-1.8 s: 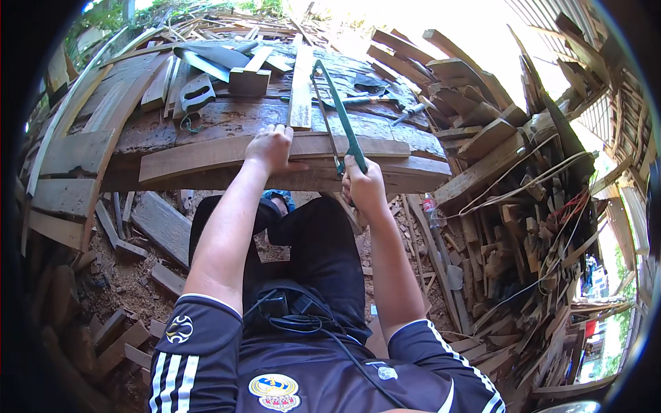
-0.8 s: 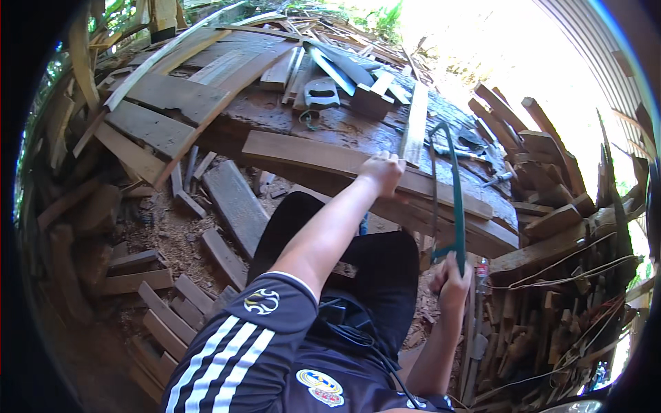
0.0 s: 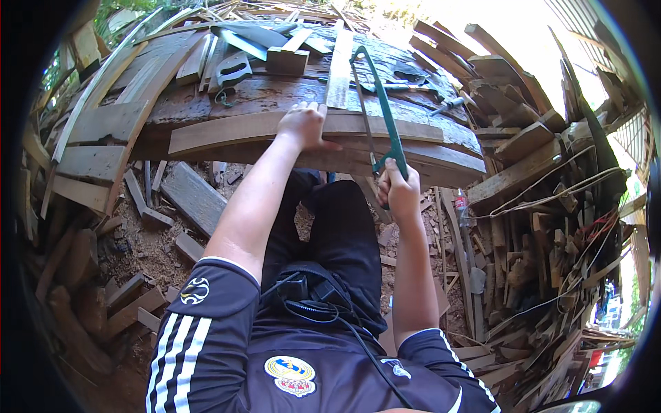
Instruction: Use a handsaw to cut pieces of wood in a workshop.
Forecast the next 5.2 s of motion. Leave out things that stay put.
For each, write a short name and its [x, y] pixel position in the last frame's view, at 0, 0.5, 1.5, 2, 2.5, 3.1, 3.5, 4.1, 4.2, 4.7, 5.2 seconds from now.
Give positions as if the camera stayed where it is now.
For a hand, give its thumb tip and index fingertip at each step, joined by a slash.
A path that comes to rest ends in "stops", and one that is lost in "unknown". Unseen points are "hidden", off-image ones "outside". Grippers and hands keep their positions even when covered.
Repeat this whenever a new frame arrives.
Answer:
green hacksaw: [382, 116] [385, 117] [386, 148] [385, 158] [384, 140] [381, 136] [375, 101] [373, 102] [368, 123] [373, 98] [379, 98]
long brown wooden plank: [308, 125] [311, 122] [314, 130] [319, 127] [339, 122] [340, 122] [335, 123] [335, 127] [313, 124] [319, 130] [318, 124]
left hand: [340, 152]/[318, 112] [337, 152]/[311, 113] [338, 158]/[314, 120] [320, 138]/[306, 115] [312, 134]/[302, 106] [315, 136]/[303, 106] [312, 134]/[299, 109] [318, 144]/[304, 112] [321, 145]/[306, 108] [326, 150]/[306, 115] [331, 149]/[309, 115]
right hand: [389, 158]/[388, 179] [393, 168]/[393, 190] [386, 215]/[384, 237] [376, 220]/[370, 236] [373, 193]/[363, 205] [369, 185]/[366, 200] [359, 132]/[357, 144] [359, 133]/[357, 148] [362, 154]/[359, 170] [369, 136]/[370, 153] [377, 141]/[376, 162]

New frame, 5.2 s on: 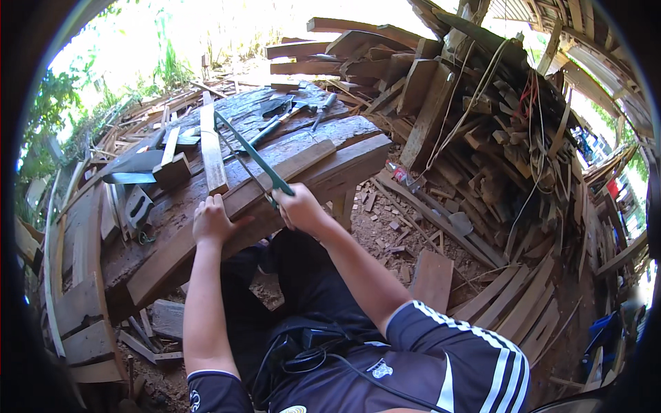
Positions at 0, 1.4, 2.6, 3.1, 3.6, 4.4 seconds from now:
green hacksaw: [253, 157] [254, 169] [277, 201] [291, 215] [260, 163] [280, 184]
right hand: [276, 192]/[285, 210] [272, 209]/[284, 221] [305, 256]/[315, 264] [326, 279]/[340, 290] [284, 212]/[294, 224] [306, 223]/[322, 241]

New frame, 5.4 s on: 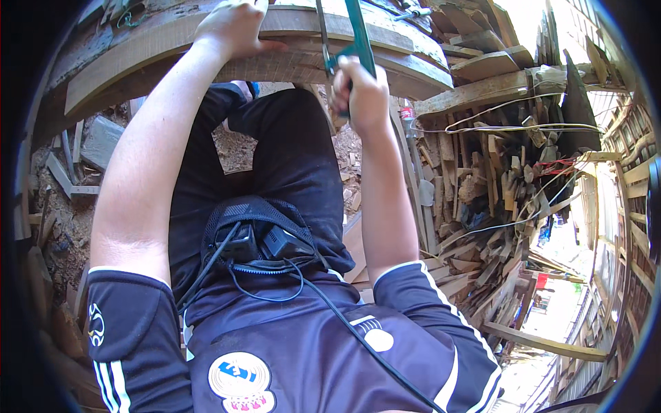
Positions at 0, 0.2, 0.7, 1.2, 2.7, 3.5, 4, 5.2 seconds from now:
green hacksaw: [351, 26] [354, 29] [356, 32] [367, 87] [359, 97] [339, 90] [341, 83] [341, 12]
long brown wooden plank: [243, 23] [241, 25] [244, 23] [239, 21] [272, 21] [267, 19] [265, 18] [241, 25]
left hand: [258, 40]/[249, 12] [257, 42]/[249, 13] [258, 39]/[248, 11] [257, 38]/[246, 10] [262, 52]/[244, 3] [258, 37]/[245, 24] [260, 44]/[239, 7] [267, 57]/[257, 4]
right hand: [343, 60]/[348, 84] [348, 54]/[355, 78] [347, 58]/[353, 78] [361, 160]/[365, 180] [335, 197]/[336, 214] [326, 192]/[352, 171] [327, 191]/[342, 166] [349, 97]/[364, 66]

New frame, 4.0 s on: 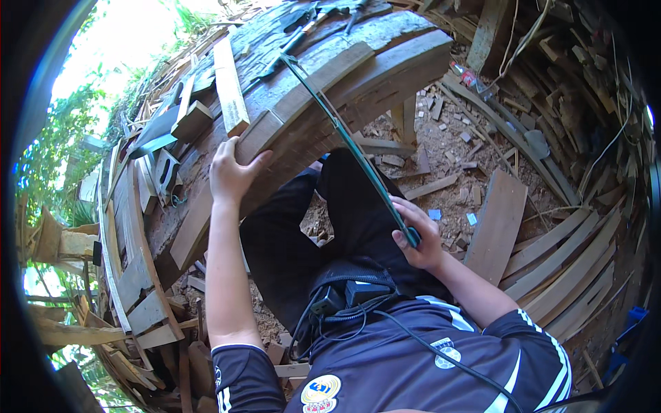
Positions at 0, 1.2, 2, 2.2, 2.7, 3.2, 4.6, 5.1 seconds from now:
green hacksaw: [345, 138] [272, 112] [253, 119] [265, 124] [248, 95] [272, 116] [253, 86] [263, 93]
long brown wooden plank: [258, 134] [250, 151] [251, 155] [251, 156] [250, 157] [241, 165] [243, 155] [242, 157]
left hand: [271, 155]/[238, 141] [285, 158]/[246, 128] [288, 155]/[250, 125] [290, 157]/[253, 128] [290, 156]/[253, 127] [291, 153]/[247, 124] [292, 144]/[259, 119] [290, 144]/[259, 120]
right hand: [396, 233]/[395, 205] [340, 161]/[324, 132] [320, 154]/[299, 123] [334, 167]/[313, 134] [303, 117]/[289, 94] [358, 149]/[336, 126] [319, 104]/[303, 85] [326, 120]/[310, 99]

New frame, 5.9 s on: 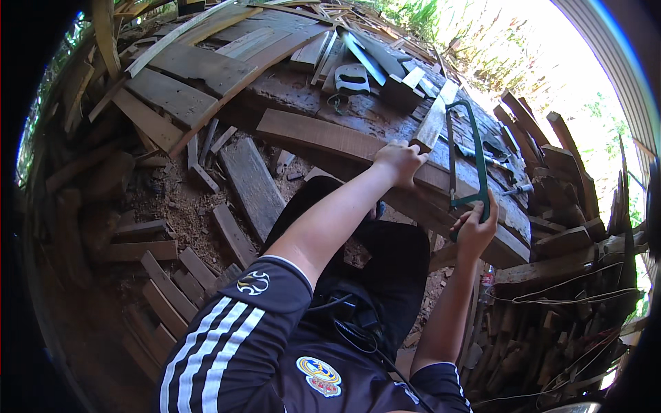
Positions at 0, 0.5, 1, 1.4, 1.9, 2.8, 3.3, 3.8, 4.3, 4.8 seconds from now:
green hacksaw: [473, 163] [465, 197] [462, 219] [466, 229] [471, 184] [464, 214] [470, 178] [467, 162] [467, 184] [462, 211]
long brown wooden plank: [393, 155] [390, 158] [396, 163] [397, 163] [402, 162] [407, 164] [408, 168] [410, 167] [399, 167] [397, 167]
left hand: [417, 187]/[424, 157] [417, 190]/[423, 155] [421, 195]/[424, 155] [414, 192]/[414, 150] [415, 192]/[416, 149] [413, 185]/[418, 147] [410, 190]/[414, 149] [409, 189]/[413, 149] [413, 192]/[416, 154] [418, 194]/[419, 158]
right hand: [479, 203]/[486, 189] [450, 266]/[464, 251] [439, 295]/[457, 280] [449, 303]/[465, 287] [458, 237]/[475, 222] [444, 276]/[466, 260] [455, 225]/[473, 209] [445, 216]/[461, 199] [447, 253]/[466, 237] [435, 292]/[453, 278]

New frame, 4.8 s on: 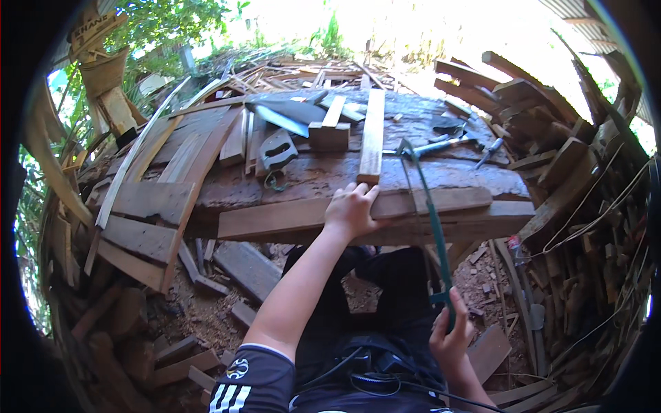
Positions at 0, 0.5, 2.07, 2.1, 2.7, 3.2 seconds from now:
green hacksaw: [431, 219] [428, 195] [415, 171] [415, 169] [413, 170] [421, 196]
right hand: [444, 305]/[454, 285] [446, 267]/[452, 245] [437, 241]/[443, 218] [436, 229]/[441, 207] [434, 234]/[440, 211] [438, 273]/[446, 252]

